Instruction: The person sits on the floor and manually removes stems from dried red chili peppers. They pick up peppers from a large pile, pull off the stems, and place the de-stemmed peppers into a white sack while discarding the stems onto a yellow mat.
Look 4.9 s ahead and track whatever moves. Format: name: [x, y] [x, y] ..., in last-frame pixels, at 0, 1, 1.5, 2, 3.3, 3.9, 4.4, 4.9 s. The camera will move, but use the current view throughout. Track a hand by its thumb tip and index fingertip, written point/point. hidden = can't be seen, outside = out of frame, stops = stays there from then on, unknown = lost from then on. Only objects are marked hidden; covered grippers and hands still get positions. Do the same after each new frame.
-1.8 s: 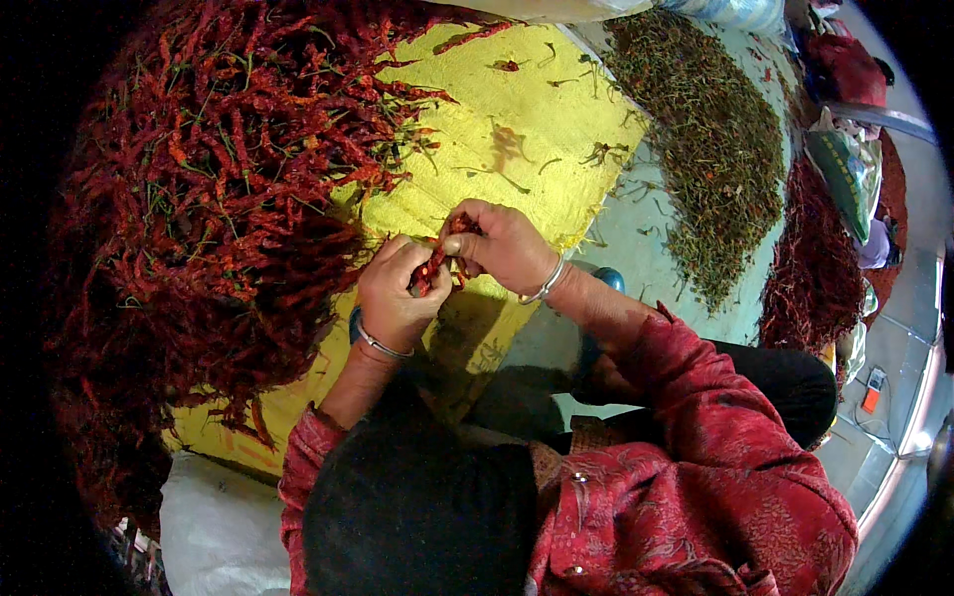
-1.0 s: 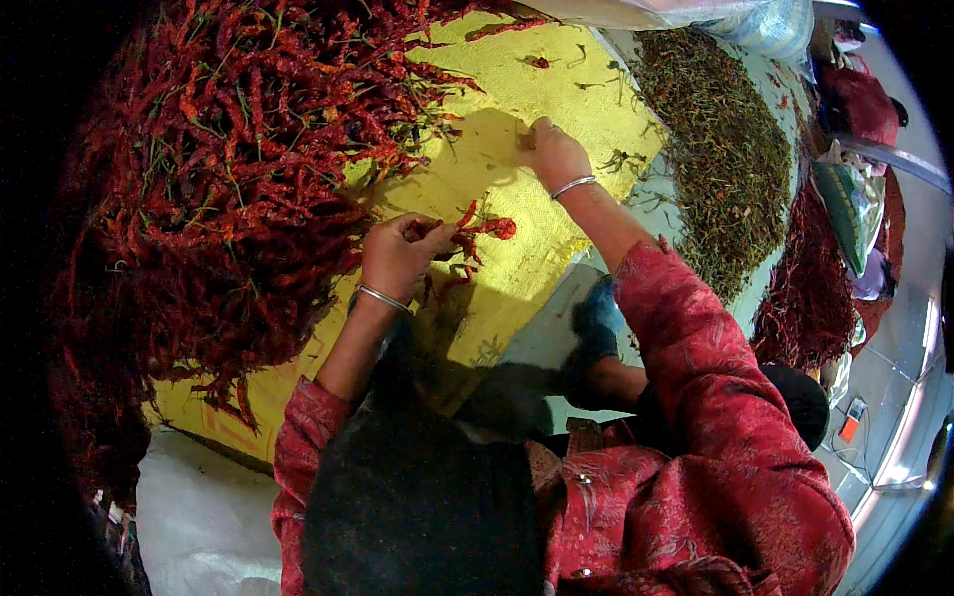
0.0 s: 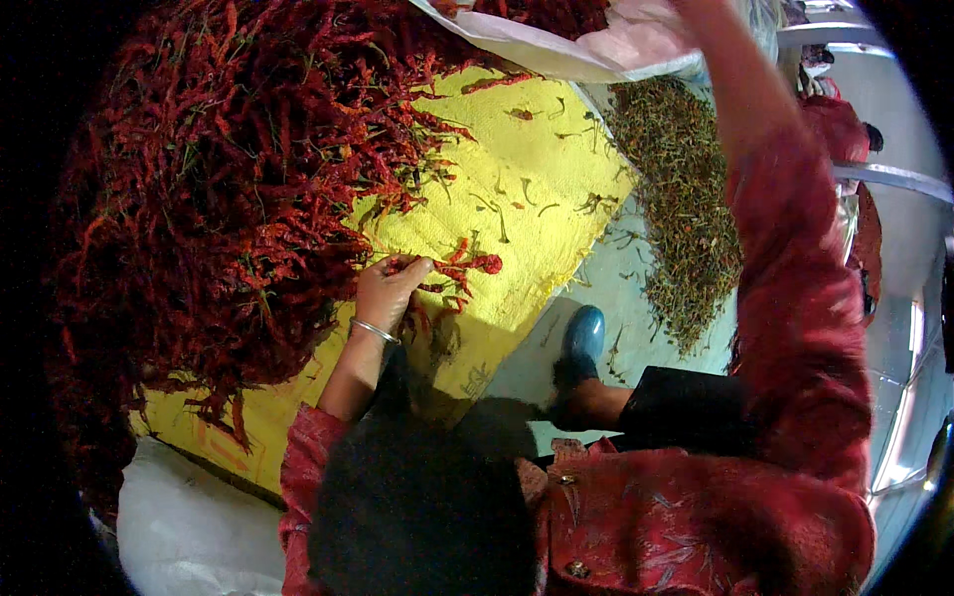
bunch of dried red chilies: [396, 268] [398, 284] [395, 282] hidden [460, 320] [356, 334] [353, 337] [371, 300]
left hand: [425, 264]/[413, 266] [420, 281]/[412, 270] [416, 267]/[417, 279] [405, 204]/[382, 174] [461, 331]/[453, 323] [339, 299]/[347, 282] [313, 289]/[330, 305] [397, 294]/[399, 290]
right hand: outside [441, 283]/[438, 275] [451, 260]/[444, 255] unknown

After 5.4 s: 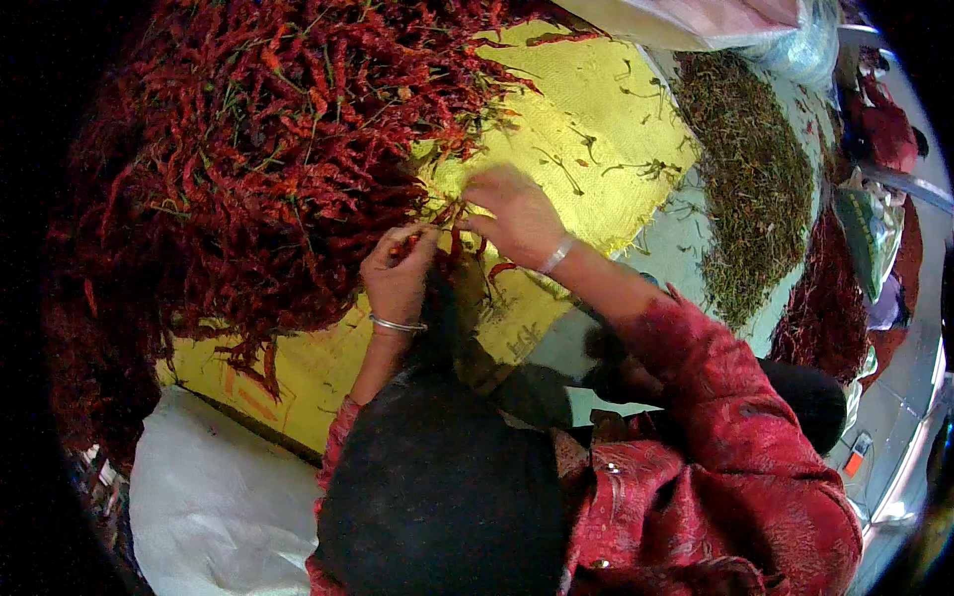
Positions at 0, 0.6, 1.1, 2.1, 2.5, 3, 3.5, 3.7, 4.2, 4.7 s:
bunch of dried red chilies: [405, 246] [437, 269] [461, 276] [485, 254] [465, 228] [461, 244] [435, 246] [429, 252] [463, 242] [466, 266]
long orange-red dried chili: hidden [499, 139] [499, 139] [503, 141] [517, 153] [473, 224] [473, 224] [473, 224] hidden hidden
left hand: [428, 238]/[423, 230] [423, 227]/[431, 227] [477, 243]/[474, 243] [502, 233]/[498, 241] [485, 220]/[477, 222] [482, 210]/[480, 199] [429, 204]/[431, 206] [414, 208]/[415, 209] [492, 249]/[483, 241] [493, 269]/[480, 262]
right hand: [459, 222]/[457, 202] [586, 199]/[586, 187] [571, 119]/[580, 125] [528, 160]/[536, 152] [516, 201]/[511, 202] [513, 229]/[521, 222] outside [496, 243]/[479, 240] [486, 234]/[493, 222] [544, 164]/[548, 153]

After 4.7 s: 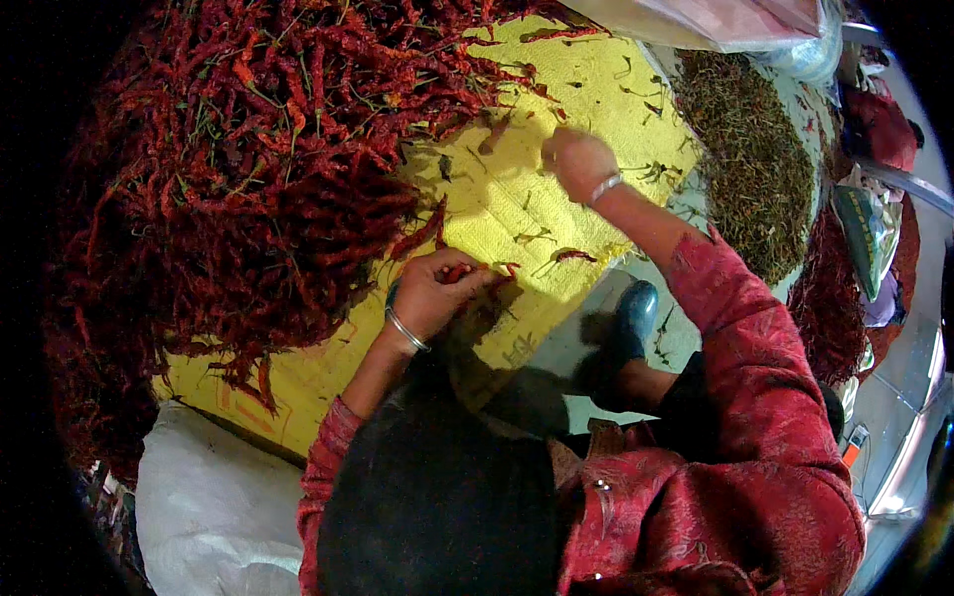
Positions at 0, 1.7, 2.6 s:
bunch of dried red chilies: [462, 279] [433, 272] [470, 277]
left hand: [490, 282]/[477, 273] [433, 229]/[435, 237] [476, 228]/[483, 229]
right hand: [543, 167]/[548, 155] outside [570, 150]/[571, 144]

